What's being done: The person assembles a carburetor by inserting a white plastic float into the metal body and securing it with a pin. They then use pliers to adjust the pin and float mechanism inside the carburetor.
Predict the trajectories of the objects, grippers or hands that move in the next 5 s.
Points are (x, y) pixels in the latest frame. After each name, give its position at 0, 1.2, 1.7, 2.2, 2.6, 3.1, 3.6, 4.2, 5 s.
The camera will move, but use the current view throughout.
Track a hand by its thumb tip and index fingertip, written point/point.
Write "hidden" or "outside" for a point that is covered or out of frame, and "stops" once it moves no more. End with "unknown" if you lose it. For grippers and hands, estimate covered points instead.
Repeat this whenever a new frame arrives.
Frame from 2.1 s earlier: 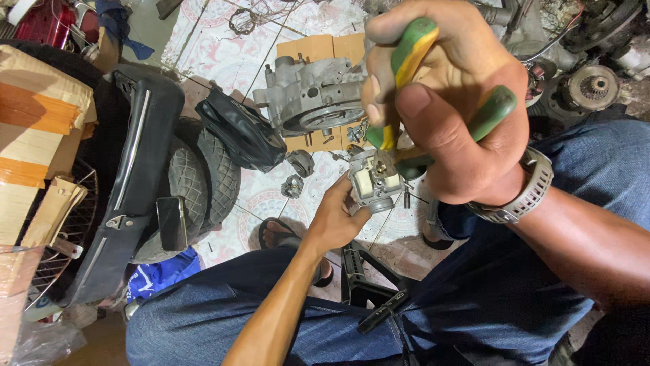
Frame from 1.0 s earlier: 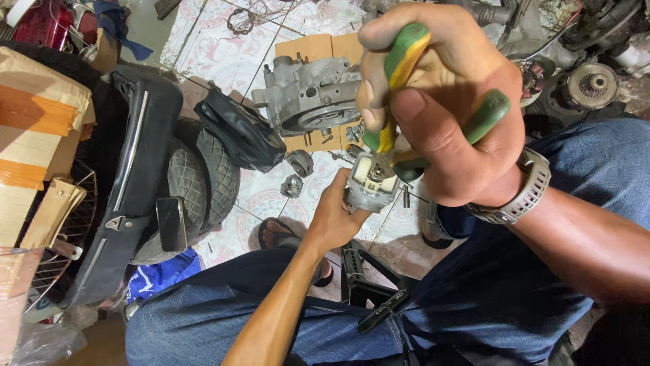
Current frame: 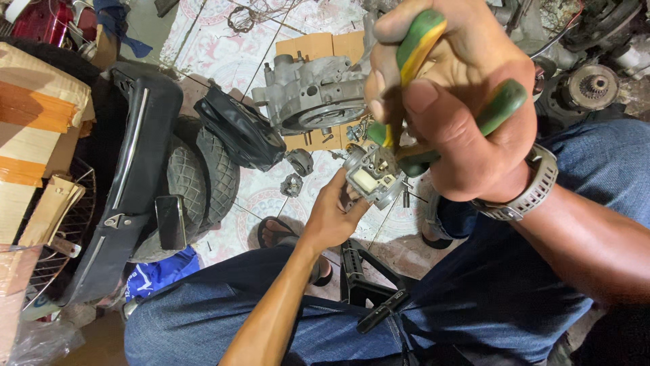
metal carburetor with white float: (375, 176) (371, 181) (374, 185) (373, 180) (376, 178) (375, 176) (375, 179) (371, 184) (368, 190)
green and yellow pliers: (427, 108) (417, 117) (421, 115) (410, 116) (428, 108) (420, 115) (417, 117) (404, 128) (399, 137)
left hand: (372, 198)/(367, 164) (375, 201)/(350, 171) (372, 223)/(365, 163) (381, 210)/(355, 173) (368, 195)/(349, 168) (380, 203)/(351, 176) (379, 212)/(351, 190) (387, 217)/(353, 146) (383, 222)/(356, 167)
right hand: (412, 86)/(385, 32) (397, 99)/(376, 49) (404, 96)/(376, 46) (394, 97)/(373, 50) (411, 87)/(387, 40) (402, 93)/(378, 46) (399, 101)/(374, 48) (386, 117)/(364, 67) (383, 124)/(361, 73)

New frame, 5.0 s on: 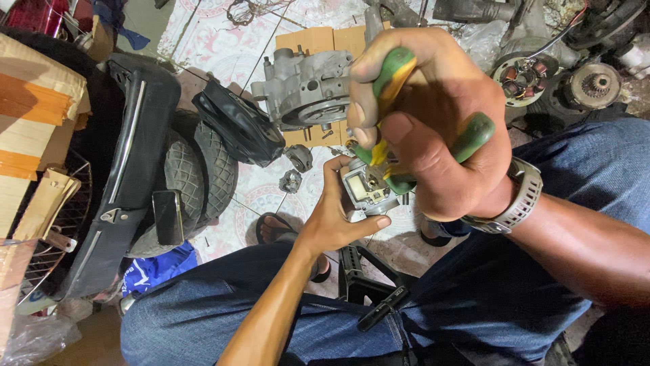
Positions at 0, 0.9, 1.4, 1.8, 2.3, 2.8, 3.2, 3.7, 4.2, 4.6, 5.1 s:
metal carburetor with white float: (369, 187) (370, 176) (371, 177) (367, 180) (366, 183) (359, 188) (359, 189) (361, 189) (355, 189) stops
green and yellow pliers: (405, 132) (422, 116) (424, 116) (410, 123) (399, 128) (387, 127) (381, 130) (378, 131) (360, 142) (350, 141) (354, 137)
left hand: (384, 220)/(357, 164) (383, 202)/(342, 145) (381, 202)/(358, 159) (383, 203)/(353, 163) (385, 204)/(349, 173) (361, 212)/(340, 187) (369, 225)/(338, 168) (369, 222)/(347, 159) (373, 224)/(335, 177) (370, 218)/(333, 183) (369, 216)/(337, 159)
right hand: (389, 118)/(366, 65) (404, 97)/(382, 48) (405, 99)/(381, 48) (390, 108)/(372, 64) (383, 114)/(367, 71) (372, 113)/(351, 65) (363, 116)/(345, 69) (361, 119)/(344, 73) (342, 127)/(322, 82) (331, 129)/(318, 87) (336, 127)/(320, 82)

